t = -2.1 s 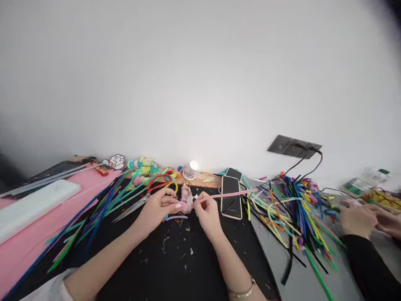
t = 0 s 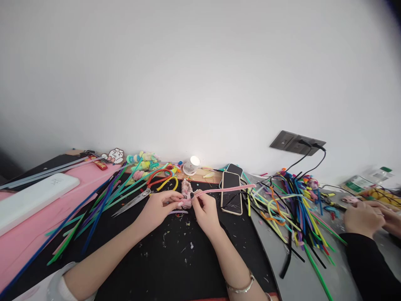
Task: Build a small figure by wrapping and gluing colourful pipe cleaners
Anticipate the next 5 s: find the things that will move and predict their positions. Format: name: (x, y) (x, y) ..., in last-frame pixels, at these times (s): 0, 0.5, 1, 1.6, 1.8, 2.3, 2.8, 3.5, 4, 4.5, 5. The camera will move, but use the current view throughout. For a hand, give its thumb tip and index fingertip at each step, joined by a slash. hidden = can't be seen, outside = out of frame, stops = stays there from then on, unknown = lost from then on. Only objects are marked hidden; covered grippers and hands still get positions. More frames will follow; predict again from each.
pink pipe cleaner: (218, 191) (219, 194) (218, 196) (218, 192) (218, 191) (220, 202) (220, 203) (220, 211) (222, 207) stops
left hand: (183, 202)/(185, 199) (184, 202)/(185, 198) (183, 200)/(182, 193) (183, 198)/(182, 192) (183, 198)/(182, 194) (181, 196)/(181, 192) (181, 196)/(180, 193) (182, 196)/(181, 193) (183, 197)/(182, 196) stops

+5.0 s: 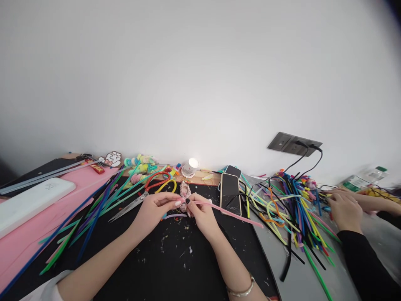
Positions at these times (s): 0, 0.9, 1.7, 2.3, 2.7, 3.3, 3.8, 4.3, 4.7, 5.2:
pink pipe cleaner: (222, 210) (225, 200) stops
left hand: (182, 202)/(183, 199) (181, 204)/(182, 197) (175, 195)/(177, 192) (170, 199)/(172, 204) (167, 197)/(169, 202) (172, 195)/(173, 193) (175, 200)/(176, 198) (174, 198)/(173, 198) (173, 197)/(171, 198) (171, 196)/(169, 200)
right hand: (187, 198)/(188, 210) (192, 198)/(195, 207) (194, 197)/(197, 207) stops

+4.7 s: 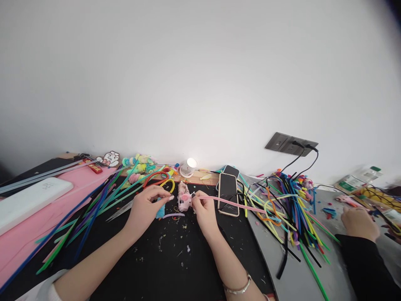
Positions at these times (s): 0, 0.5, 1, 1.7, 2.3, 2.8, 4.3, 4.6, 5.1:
left hand: (170, 196)/(169, 198) (168, 196)/(167, 199) (168, 194)/(166, 199) (168, 194)/(164, 201) (171, 195)/(163, 203) (166, 188)/(168, 196) (166, 185)/(161, 204) (169, 187)/(169, 193) (169, 190)/(163, 198)

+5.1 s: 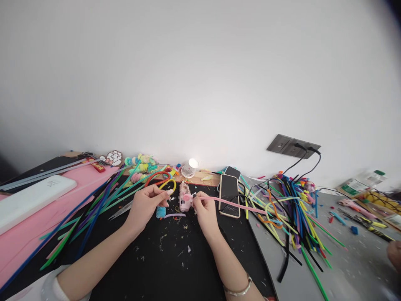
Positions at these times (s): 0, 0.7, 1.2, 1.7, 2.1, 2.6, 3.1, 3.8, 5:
pink pipe cleaner: (223, 201) (223, 201) (223, 201) (223, 201) (223, 200) (221, 198) (220, 196) (207, 187) (170, 153)
pink hot glue gun: (185, 196) (185, 196) (185, 196) (185, 196) (185, 196) (185, 196) (185, 196) (185, 196) (197, 189)
left hand: (171, 190)/(165, 198) (159, 184)/(161, 179) (166, 187)/(168, 183) (181, 203)/(185, 200) (181, 204)/(185, 202) (181, 205)/(185, 202) (182, 206)/(184, 203) (184, 209)/(184, 209) (168, 188)/(167, 183)
right hand: (194, 197)/(197, 206) (194, 197)/(197, 206) (194, 197)/(196, 207) (190, 199)/(193, 209) (189, 200)/(192, 210) (189, 202)/(191, 211) (188, 202)/(191, 211) (189, 199)/(192, 211) (193, 196)/(192, 196)

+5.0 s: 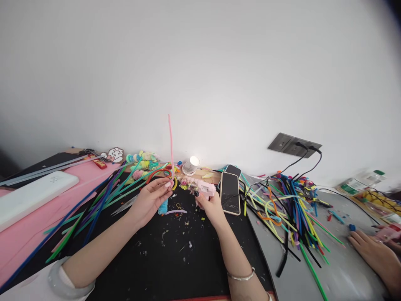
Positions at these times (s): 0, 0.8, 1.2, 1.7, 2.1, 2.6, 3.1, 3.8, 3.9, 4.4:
right hand: (195, 193)/(193, 193) (193, 194)/(192, 196) (193, 195)/(194, 198) (192, 196)/(194, 201) (190, 197)/(192, 202) (192, 195)/(193, 199) (193, 194)/(193, 198) (192, 195)/(193, 202) (191, 196)/(192, 203) (195, 195)/(192, 192)

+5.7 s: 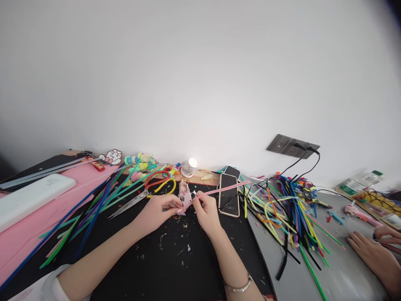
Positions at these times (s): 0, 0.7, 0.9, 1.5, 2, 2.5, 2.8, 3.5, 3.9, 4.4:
pink pipe cleaner: (215, 191) (216, 209) (214, 213) (215, 210) (211, 213) (200, 226) (197, 228) (196, 231) stops
left hand: (184, 210)/(184, 210) (179, 198)/(175, 194) (178, 196)/(173, 192) (179, 198)/(178, 196) (176, 192)/(175, 191) (174, 192)/(173, 188) (174, 193)/(174, 189) (179, 196)/(178, 193) (181, 198)/(180, 196) (181, 199)/(180, 197)
right hand: (194, 196)/(197, 209) (195, 197)/(197, 208) (193, 197)/(195, 208) (193, 195)/(195, 208) (190, 199)/(191, 211) (184, 208)/(184, 216) (182, 211)/(181, 218) (180, 212)/(177, 221) (180, 212)/(178, 221) (179, 210)/(171, 218)

